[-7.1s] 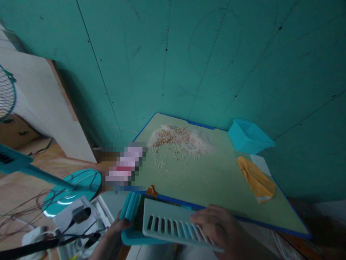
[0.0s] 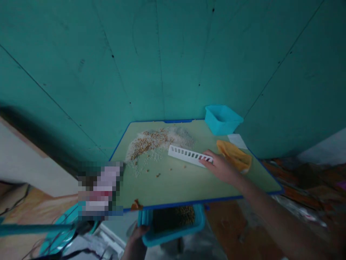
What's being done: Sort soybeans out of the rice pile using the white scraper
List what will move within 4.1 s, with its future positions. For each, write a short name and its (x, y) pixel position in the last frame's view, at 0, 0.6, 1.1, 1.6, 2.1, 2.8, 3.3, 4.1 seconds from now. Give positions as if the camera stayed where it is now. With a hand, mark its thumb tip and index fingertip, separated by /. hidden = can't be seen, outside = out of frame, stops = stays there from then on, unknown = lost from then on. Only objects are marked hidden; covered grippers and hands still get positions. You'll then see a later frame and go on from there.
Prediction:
white slotted scraper: (189, 157) (175, 177) (181, 166) (215, 171) (190, 176) (178, 187) (175, 159) (165, 166)
teal tub containing beans: (172, 224) (170, 224) (173, 225) (171, 224) (161, 229) (159, 231) (157, 231) (153, 230)
left hand: (147, 228)/(149, 218) (145, 227)/(148, 214) (149, 226)/(153, 212) (149, 226)/(152, 215) (139, 231)/(143, 212) (133, 235)/(139, 213) (131, 237)/(136, 213) (126, 232)/(131, 220)
right hand: (201, 162)/(202, 164) (190, 181)/(191, 182) (194, 166)/(194, 166) (228, 171)/(226, 168) (202, 173)/(202, 169) (190, 182)/(187, 177) (186, 155)/(185, 150) (175, 160)/(173, 156)

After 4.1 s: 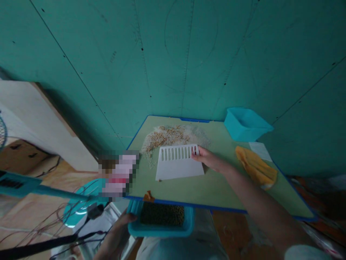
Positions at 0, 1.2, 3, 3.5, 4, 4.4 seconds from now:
white slotted scraper: (180, 162) (187, 140) (162, 142) (163, 144) (165, 153) (173, 158)
right hand: (190, 157)/(188, 152) (197, 141)/(198, 137) (171, 134)/(171, 131) (172, 137)/(172, 133) (174, 145)/(173, 141) (185, 151)/(182, 145)

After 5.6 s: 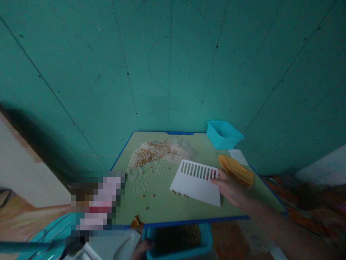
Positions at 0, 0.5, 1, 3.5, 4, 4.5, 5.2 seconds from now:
white slotted scraper: (197, 182) (193, 196) (196, 199) (161, 178) (161, 186) (164, 182) (165, 197)
teal tub containing beans: (177, 240) (176, 243) (176, 243) (162, 248) (162, 243) (163, 247) (167, 248)
left hand: (152, 240)/(158, 223) (152, 244)/(157, 224) (150, 244)/(154, 228) (133, 256)/(141, 230) (129, 257)/(133, 235) (135, 254)/(141, 234) (140, 253)/(143, 224)
right hand: (210, 180)/(208, 172) (207, 192)/(204, 184) (211, 196)/(208, 186) (171, 164)/(171, 165) (168, 170)/(169, 170) (172, 166)/(174, 166) (180, 190)/(178, 187)

